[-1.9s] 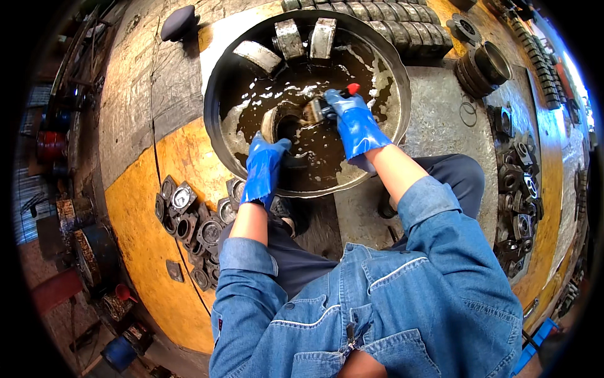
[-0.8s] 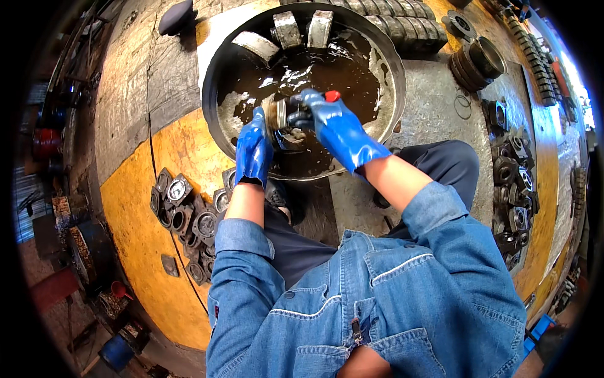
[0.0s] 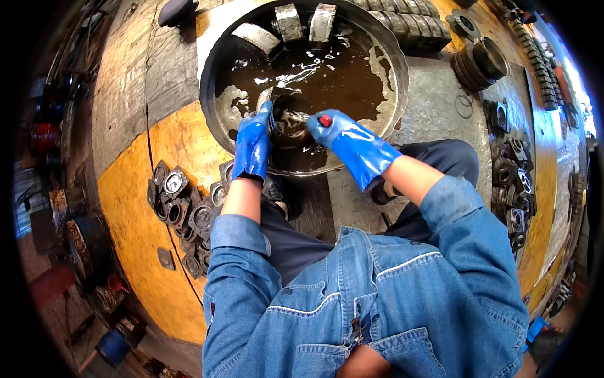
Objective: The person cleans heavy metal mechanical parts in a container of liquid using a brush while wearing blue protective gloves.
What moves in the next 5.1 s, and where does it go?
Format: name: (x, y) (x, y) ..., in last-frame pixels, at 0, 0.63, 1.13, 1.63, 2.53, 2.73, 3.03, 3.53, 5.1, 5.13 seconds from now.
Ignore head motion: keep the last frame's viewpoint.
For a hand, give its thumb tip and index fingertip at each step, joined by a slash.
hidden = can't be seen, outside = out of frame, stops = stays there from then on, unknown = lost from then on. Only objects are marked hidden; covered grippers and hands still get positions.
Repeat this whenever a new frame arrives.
square metal bearing housing: (281, 119) (279, 116) (278, 116) (266, 124) (274, 121) (274, 120) (273, 123) (269, 122) stops
brush with red-tipped handle: (313, 126) (322, 111) (306, 109) (277, 108) (286, 123) (280, 119) (293, 113) stops
left hand: (269, 116)/(266, 106) (273, 101)/(264, 109) (257, 103)/(263, 110) (241, 117)/(250, 115) (253, 107)/(259, 112) (253, 107)/(259, 112) (249, 110)/(255, 115) (246, 111)/(255, 115) (249, 116)/(255, 115) (250, 118)/(255, 115)
right hand: (308, 118)/(315, 132) (316, 107)/(316, 115) (319, 94)/(310, 99) (284, 112)/(277, 100) (282, 128)/(281, 123) (287, 131)/(281, 129) (285, 121)/(283, 116) (281, 116)/(276, 109) (281, 118)/(294, 105) (279, 117)/(295, 105)

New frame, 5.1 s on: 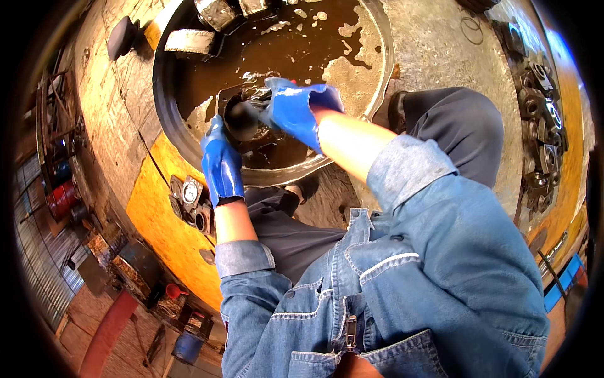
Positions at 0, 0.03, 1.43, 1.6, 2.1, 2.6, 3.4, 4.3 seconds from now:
brush with red-tipped handle: (261, 102) (260, 102) (245, 120) (247, 102) (263, 99) (243, 117) (240, 118) (236, 105)
left hand: (219, 123)/(228, 116) (221, 125)/(227, 117) (219, 111)/(229, 113) stops
right hand: (252, 111)/(264, 88) (249, 113)/(265, 89) (258, 127)/(257, 118) (253, 112)/(251, 105) (248, 112)/(256, 92) (273, 80)/(280, 70) (262, 125)/(266, 118) (241, 117)/(251, 111)

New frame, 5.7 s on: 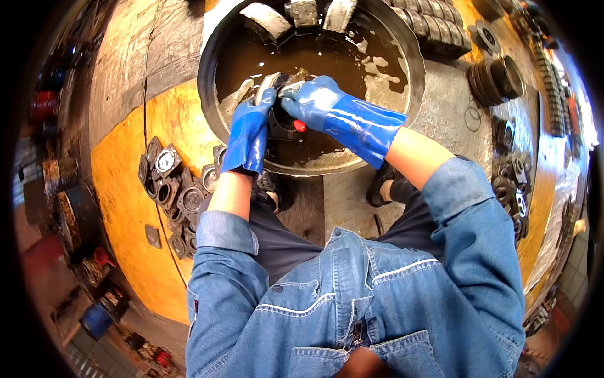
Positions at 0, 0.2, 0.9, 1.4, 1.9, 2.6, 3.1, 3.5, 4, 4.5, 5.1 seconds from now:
square metal bearing housing: (280, 106) (281, 102) (286, 102) (286, 101) (290, 100) (288, 100) (292, 99) (289, 100) (292, 98) (290, 97) (312, 102)
brush with red-tipped handle: (294, 110) (297, 103) (304, 102) (311, 99) (313, 102) (311, 99) (312, 101) (310, 100) (330, 103) (344, 103) (361, 75)
left hand: (268, 91)/(268, 97) (275, 90)/(271, 97) (285, 89)/(273, 97) (284, 89)/(275, 99) (290, 90)/(277, 96) (289, 87)/(280, 96) (291, 90)/(277, 97) (288, 89)/(277, 98) (289, 91)/(279, 92) (299, 100)/(269, 97) (304, 123)/(297, 93)
right hand: (290, 110)/(291, 106) (304, 107)/(300, 102) (298, 110)/(307, 106) (312, 98)/(300, 87) (303, 109)/(309, 108) (314, 100)/(302, 89) (303, 112)/(311, 107) (307, 102)/(305, 92) (313, 111)/(322, 108) (333, 95)/(332, 101) (363, 64)/(357, 68)

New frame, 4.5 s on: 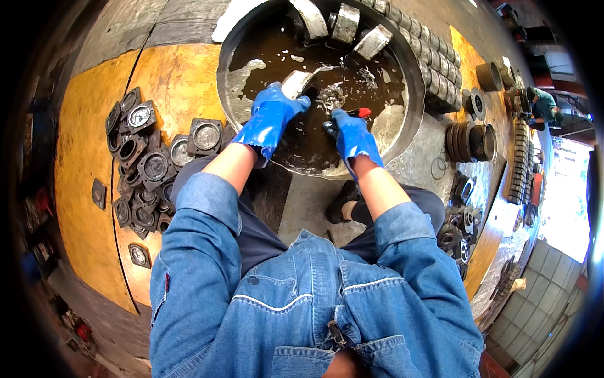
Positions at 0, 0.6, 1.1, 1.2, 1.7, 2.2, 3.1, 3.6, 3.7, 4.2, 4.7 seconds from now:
square metal bearing housing: (297, 95) (316, 108) (316, 109) (313, 110) (313, 109) (312, 108) (304, 112) (309, 113) (308, 114) (311, 117) (313, 116)
brush with red-tipped handle: (343, 119) (367, 101) (348, 115) (347, 112) (356, 113) (358, 88) (328, 83) (350, 116) (356, 104) (339, 93) (345, 83)
left hand: (306, 102)/(276, 89) (303, 124)/(306, 95) (318, 109)/(305, 83) (317, 91)/(304, 76) (285, 56)/(301, 65) (289, 55)/(305, 68) (315, 120)/(322, 126) (312, 113)/(321, 105) (316, 110)/(326, 110) (322, 127)/(305, 125) (320, 137)/(300, 120)
right hand: (336, 109)/(333, 113) (374, 93)/(366, 93) (342, 108)/(345, 120) (344, 108)/(348, 118) (355, 107)/(349, 108) (355, 80)/(353, 87) (317, 78)/(318, 82) (349, 106)/(341, 111) (359, 96)/(347, 98) (334, 92)/(327, 98) (340, 86)/(332, 82)

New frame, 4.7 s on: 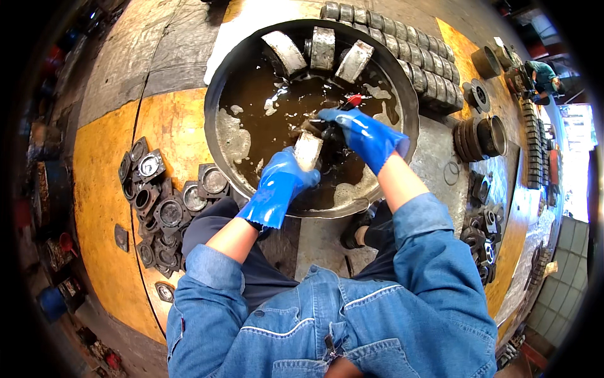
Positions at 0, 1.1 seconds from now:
square metal bearing housing: (307, 154) (282, 142)
brush with red-tipped handle: (332, 114) (318, 122)
left hand: (316, 175)/(296, 159) (284, 144)/(283, 137)

